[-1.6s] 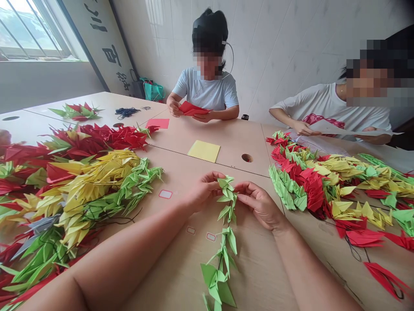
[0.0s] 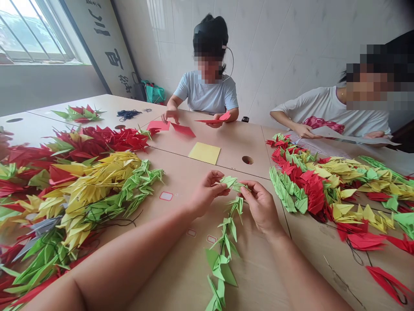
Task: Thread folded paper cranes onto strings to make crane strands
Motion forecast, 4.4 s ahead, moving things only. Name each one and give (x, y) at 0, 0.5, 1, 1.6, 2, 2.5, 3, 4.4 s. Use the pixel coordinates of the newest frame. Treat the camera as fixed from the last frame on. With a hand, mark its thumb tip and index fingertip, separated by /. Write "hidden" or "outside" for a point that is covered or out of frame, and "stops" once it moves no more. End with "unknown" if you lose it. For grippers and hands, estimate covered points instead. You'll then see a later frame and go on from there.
green paper crane strand: (225, 240) (226, 238) (226, 239) (226, 240) (226, 240) (226, 229) (235, 221) (238, 218)
left hand: (229, 184)/(224, 179) (229, 185)/(224, 186) (226, 188)/(220, 187) (235, 193)/(227, 186) (237, 191)/(228, 185) (228, 184)/(227, 179) (229, 189)/(227, 183) (226, 188)/(223, 181)
right hand: (241, 187)/(240, 183) (243, 185)/(243, 181) (243, 185)/(245, 182) (239, 188)/(237, 185) (242, 185)/(235, 181) (235, 194)/(234, 185) (235, 195)/(233, 185) (244, 186)/(242, 184)

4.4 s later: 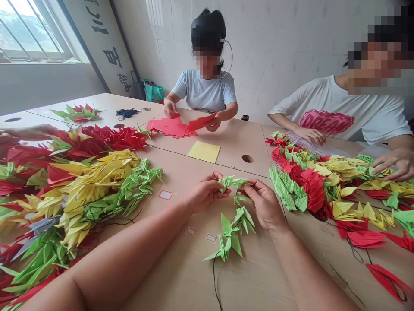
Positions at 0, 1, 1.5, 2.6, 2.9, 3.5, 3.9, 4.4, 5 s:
green paper crane strand: (237, 217) (235, 216) (233, 216) (232, 217) (232, 218) (231, 218) (231, 218) (230, 218) (238, 206)
left hand: (225, 186)/(222, 179) (227, 191)/(224, 187) (223, 189)/(225, 188) (232, 191)/(227, 189) (235, 192)/(227, 185) (236, 190)/(233, 186) (234, 190)/(231, 187) (228, 184)/(222, 179) (226, 183)/(224, 179)
right hand: (243, 184)/(241, 183) (247, 183)/(246, 182) (249, 182)/(248, 182) (240, 185)/(238, 186) (238, 186)/(236, 189) (239, 186)/(237, 187) (238, 188)/(234, 193) (229, 198)/(230, 185) (242, 186)/(240, 182)

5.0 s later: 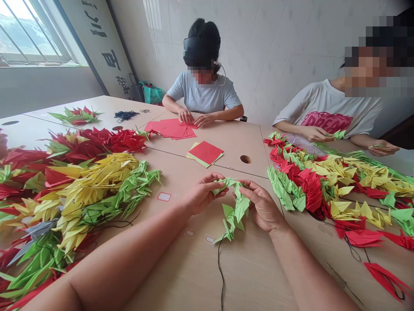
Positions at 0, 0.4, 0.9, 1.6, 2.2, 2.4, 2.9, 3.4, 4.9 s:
left hand: (225, 184)/(223, 180) (223, 179)/(221, 181) (223, 185)/(220, 181) (225, 188)/(222, 185) (228, 193)/(225, 189) (229, 194)/(226, 190) (229, 194)/(225, 192) (232, 194)/(227, 192) (232, 188)/(226, 189)
right hand: (241, 187)/(239, 183) (240, 188)/(240, 183) (240, 187)/(240, 183) (243, 185)/(244, 181) (238, 190)/(234, 186) (237, 190)/(237, 186) (238, 187)/(239, 186) (236, 189)/(236, 188) (235, 200)/(235, 191)

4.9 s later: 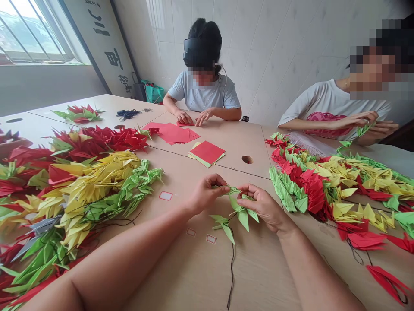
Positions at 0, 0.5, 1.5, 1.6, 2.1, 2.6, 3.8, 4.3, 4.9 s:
green paper crane strand: (238, 210) (249, 211) (235, 213) (234, 213) (234, 214) (236, 216) (237, 229) (248, 250) (235, 243)
left hand: (233, 188)/(227, 189) (231, 192)/(230, 191) (230, 192)/(229, 191) (230, 193)/(229, 192) (231, 193)/(229, 193) (230, 195)/(229, 194) (229, 195)/(227, 194) (232, 202)/(229, 201) (233, 207)/(231, 206)
right hand: (236, 200)/(236, 191) (252, 202)/(250, 194) unknown

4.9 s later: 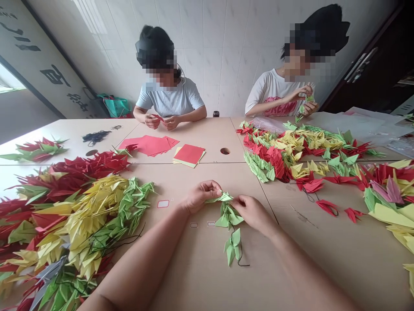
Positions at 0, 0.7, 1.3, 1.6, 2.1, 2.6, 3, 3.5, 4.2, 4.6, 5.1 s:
green paper crane strand: (230, 220) (235, 204) (235, 202) (236, 201) (237, 201) (237, 201) (237, 201) (235, 201) stops
right hand: (229, 200)/(233, 210) (242, 188)/(240, 190) (242, 190)/(245, 191) (243, 190)/(246, 191) (242, 191)/(245, 191) (245, 189)/(247, 190) (241, 191)/(242, 191) (240, 192)/(237, 191) (237, 195)/(232, 196) (239, 195)/(239, 184) (235, 195)/(234, 193)

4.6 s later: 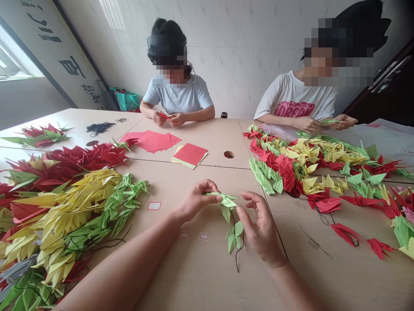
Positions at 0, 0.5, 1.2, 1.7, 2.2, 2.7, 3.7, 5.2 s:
green paper crane strand: (230, 214) (230, 212) (231, 214) (232, 211) (224, 210) (222, 203) (225, 201) (233, 206)
left hand: (223, 198)/(216, 195) (223, 197)/(218, 195) (222, 197)/(219, 195) (218, 191)/(213, 189) (219, 191)/(214, 190) (219, 193)/(215, 191) (216, 190)/(213, 189) (223, 203)/(219, 199)
right hand: (239, 207)/(240, 194) (235, 207)/(233, 204) (241, 202)/(240, 201) (247, 202)/(244, 200) (232, 210)/(230, 204) (219, 222)/(211, 216) (236, 210)/(231, 209) (251, 196)/(252, 198)

